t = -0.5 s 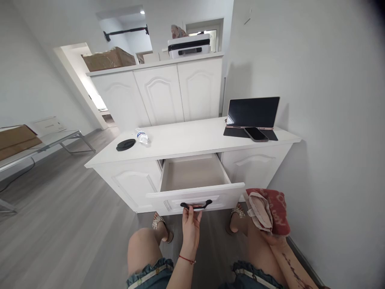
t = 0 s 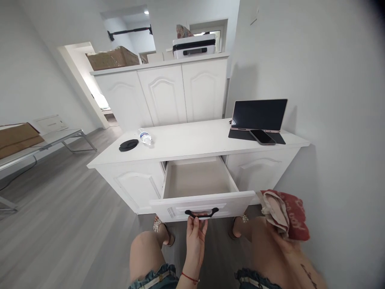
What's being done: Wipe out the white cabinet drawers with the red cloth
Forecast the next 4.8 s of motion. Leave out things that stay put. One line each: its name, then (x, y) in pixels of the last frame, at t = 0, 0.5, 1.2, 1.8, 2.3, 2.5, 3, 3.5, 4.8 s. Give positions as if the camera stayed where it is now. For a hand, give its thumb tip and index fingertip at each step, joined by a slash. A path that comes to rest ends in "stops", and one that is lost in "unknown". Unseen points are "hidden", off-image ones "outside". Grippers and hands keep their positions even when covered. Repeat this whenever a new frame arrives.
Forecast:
red and cream cloth: hidden hidden (181, 191) (193, 173) (212, 184) (213, 193) (198, 195) hidden (254, 197)
white drawer with black handle: (200, 197) (202, 201) (202, 204) (202, 203) (202, 201) (202, 202) (202, 205) (201, 203) (198, 187)
left hand: (196, 217)/(194, 215) (198, 217)/(194, 215) (197, 218)/(193, 216) (197, 219)/(193, 218) (196, 220)/(192, 217) (196, 219)/(193, 217) (196, 220)/(192, 218) (198, 214)/(195, 219) (197, 194)/(193, 198)

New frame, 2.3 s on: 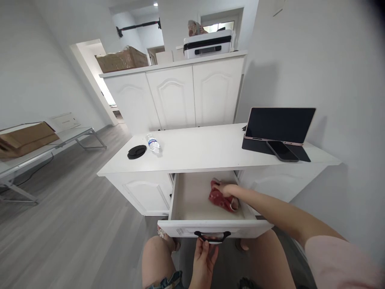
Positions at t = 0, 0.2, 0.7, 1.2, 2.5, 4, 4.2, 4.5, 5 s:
red and cream cloth: (222, 197) (223, 208) (207, 210) hidden (275, 227) (205, 212) (230, 208) (245, 195) (203, 190)
white drawer with black handle: (212, 216) (211, 216) (211, 220) (210, 218) (208, 201) (206, 192) (205, 193) (206, 193) (204, 196)
left hand: (206, 241)/(202, 236) (207, 240)/(203, 236) (207, 241)/(202, 237) (208, 237)/(205, 239) (208, 214)/(203, 216) unknown
right hand: (227, 200)/(215, 193) (229, 210)/(215, 200) (209, 218)/(203, 213) unknown

